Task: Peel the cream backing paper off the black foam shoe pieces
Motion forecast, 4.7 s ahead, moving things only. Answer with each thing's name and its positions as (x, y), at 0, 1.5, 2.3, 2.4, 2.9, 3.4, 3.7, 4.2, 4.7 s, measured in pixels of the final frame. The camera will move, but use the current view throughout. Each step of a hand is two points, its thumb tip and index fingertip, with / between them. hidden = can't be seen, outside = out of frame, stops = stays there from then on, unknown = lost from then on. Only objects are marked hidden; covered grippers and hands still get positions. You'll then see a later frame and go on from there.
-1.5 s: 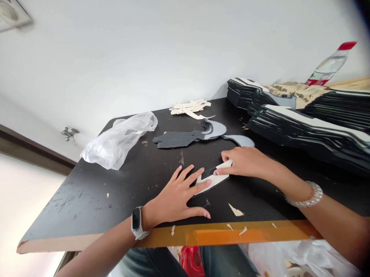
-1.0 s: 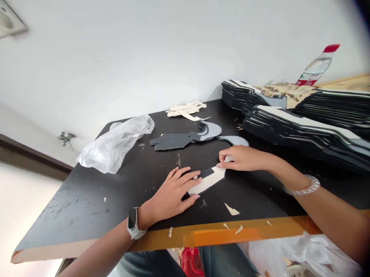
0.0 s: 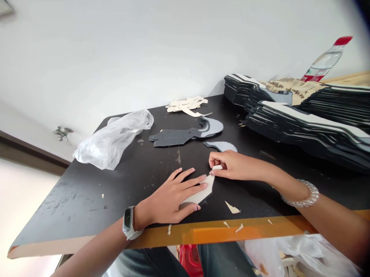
black foam shoe piece with grey curved end: (214, 174) (224, 170) (214, 185) (213, 185) (213, 190) (338, 123) (321, 125) hidden hidden
cream angular strip: (203, 191) (206, 188) (192, 183) (192, 186) (191, 189) (296, 105) (289, 110) hidden hidden
black foam shoe piece with grey curved end: (190, 134) (190, 134) (190, 134) (190, 134) (190, 134) (190, 134) (190, 134) (190, 134) (207, 149)
left hand: (198, 209)/(210, 186) (197, 207)/(209, 187) (180, 185)/(189, 173) (183, 188)/(190, 172) (184, 190)/(188, 172) (178, 178)/(178, 159) (172, 169)/(172, 154) (163, 158)/(163, 150) (173, 173)/(175, 160)
right hand: (212, 173)/(216, 168) (219, 168)/(226, 161) (198, 192)/(201, 182) (201, 192)/(200, 181) (198, 193)/(198, 181) (310, 102)/(307, 98) (301, 104)/(300, 99) (194, 136)/(190, 132) (209, 134)/(208, 127)

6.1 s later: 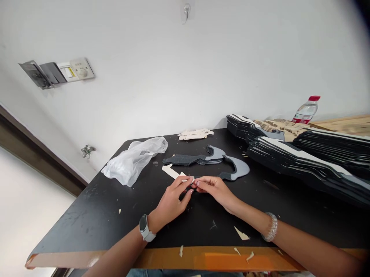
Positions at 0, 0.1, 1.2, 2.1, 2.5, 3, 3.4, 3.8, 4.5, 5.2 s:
cream angular strip: (182, 177) (182, 177) (181, 181) (171, 189) (174, 191) (173, 194) (174, 182) (179, 187) (180, 181) (190, 186)
tan backing paper strip: hidden hidden hidden (192, 217) (200, 224) (198, 235) (190, 209) (195, 207) hidden hidden
left hand: (190, 191)/(197, 178) (192, 193)/(197, 177) (189, 184)/(190, 188) (157, 169)/(159, 167) (161, 170)/(163, 170) (162, 171)/(162, 169) (159, 171)/(161, 169) (163, 171)/(166, 170) (160, 170)/(168, 169) (185, 179)/(184, 185)
right hand: (195, 182)/(191, 183) (195, 182)/(191, 181) (196, 189)/(199, 191) (206, 224)/(207, 225) (250, 274)/outside outside unknown

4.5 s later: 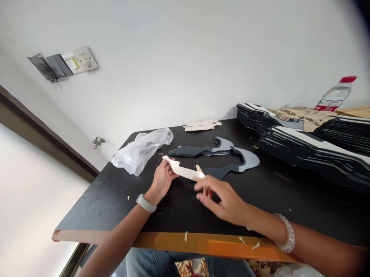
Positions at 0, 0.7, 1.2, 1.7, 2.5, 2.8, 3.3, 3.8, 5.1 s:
cream angular strip: (185, 172) (195, 177) (198, 174) (195, 176) (195, 181) (198, 178) (187, 163) (190, 167) (197, 173)
left hand: (165, 160)/(173, 159) (190, 170)/(189, 175) (192, 170)/(196, 172) (195, 172)/(195, 179) (199, 177)/(198, 186) (198, 176)/(198, 182) (189, 171)/(188, 166) (193, 177)/(190, 168) (195, 185)/(197, 174)
right hand: (200, 201)/(197, 192) (201, 176)/(203, 171) (203, 175)/(213, 174) (206, 175)/(198, 167) (203, 181)/(201, 184) (209, 173)/(209, 174) (218, 166)/(224, 177) (203, 178)/(197, 175) (203, 181)/(201, 184)

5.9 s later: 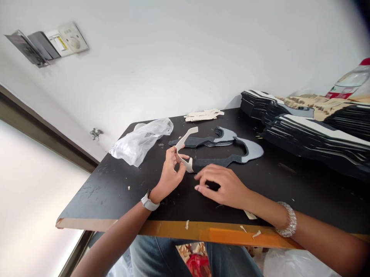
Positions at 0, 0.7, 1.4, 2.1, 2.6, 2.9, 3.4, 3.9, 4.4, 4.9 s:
black foam shoe piece with grey curved end: (229, 160) (226, 178) (220, 189) (220, 189) (220, 189) (220, 189) (221, 183) (226, 176) (224, 179) (227, 179)
cream angular strip: (179, 149) (177, 149) (179, 149) (193, 153) (212, 165) (235, 158) (223, 162) (254, 154) (219, 166) (223, 165)
small curled backing paper scrap: hidden (201, 199) (241, 212) stops
left hand: (184, 163)/(181, 147) (183, 160)/(176, 142) (185, 163)/(180, 144) (192, 170)/(193, 153) (208, 188)/(206, 168) (212, 201)/(207, 177) (207, 182)/(204, 181) (196, 167)/(199, 166) (208, 191)/(210, 176) (210, 188)/(203, 163)
right hand: (199, 187)/(202, 188) (202, 186)/(193, 187) (206, 185)/(193, 173) (203, 179)/(200, 167) (199, 180)/(210, 177) (213, 161)/(224, 161) (215, 169)/(216, 165) (235, 155)/(238, 156) (219, 181)/(218, 152) (222, 174)/(219, 151)

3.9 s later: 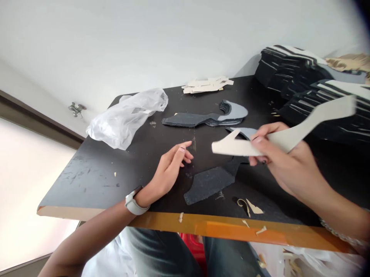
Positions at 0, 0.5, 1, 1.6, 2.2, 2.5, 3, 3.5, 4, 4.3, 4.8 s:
black foam shoe piece with grey curved end: (233, 167) (230, 171) (234, 170) (235, 165) (234, 163) (234, 163) (235, 164) (235, 164) (231, 156) stops
cream angular strip: (283, 140) (224, 154) (229, 151) (231, 175) (220, 176) (221, 178) (217, 176) (214, 178) (217, 165) stops
left hand: (194, 155)/(198, 152) (207, 183)/(210, 164) (210, 181)/(202, 147) (212, 184)/(214, 158) (202, 168)/(215, 160) (202, 168)/(214, 160) (203, 168)/(214, 160) (208, 169)/(216, 163) (200, 159)/(203, 155) stops
right hand: (250, 141)/(255, 141) (221, 171)/(225, 135) (226, 162)/(226, 133) (229, 167)/(231, 172) (220, 172)/(221, 177) (219, 173)/(222, 178) (217, 171)/(219, 175) (216, 172)/(219, 176) (221, 165)/(228, 168) (221, 162)/(227, 167) (220, 161)/(235, 166)

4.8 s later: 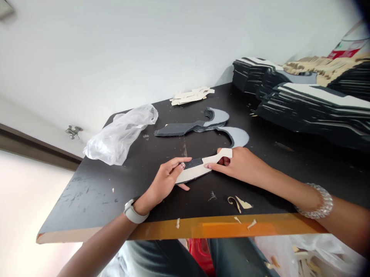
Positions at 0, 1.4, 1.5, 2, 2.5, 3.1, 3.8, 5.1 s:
black foam shoe piece with grey curved end: (215, 157) (215, 155) (217, 155) (222, 156) (225, 154) (369, 103) hidden hidden
cream angular strip: (204, 167) (208, 162) (209, 162) (207, 164) (205, 151) (317, 92) hidden hidden
black foam shoe piece with grey curved end: (194, 125) (194, 125) (194, 125) (194, 125) (194, 125) (194, 125) (195, 126) (229, 155)
left hand: (189, 164)/(192, 160) (202, 192)/(209, 171) (199, 188)/(209, 171) (192, 179)/(204, 168) (183, 169)/(182, 148) (184, 169)/(189, 156) (175, 163)/(180, 157) (182, 171)/(188, 163)
right hand: (208, 164)/(222, 167) (217, 148)/(230, 155) (222, 146)/(232, 154) (226, 139)/(238, 142) (221, 148)/(234, 152) (355, 97)/(368, 100) (199, 127)/(200, 122) (188, 105)/(189, 99)

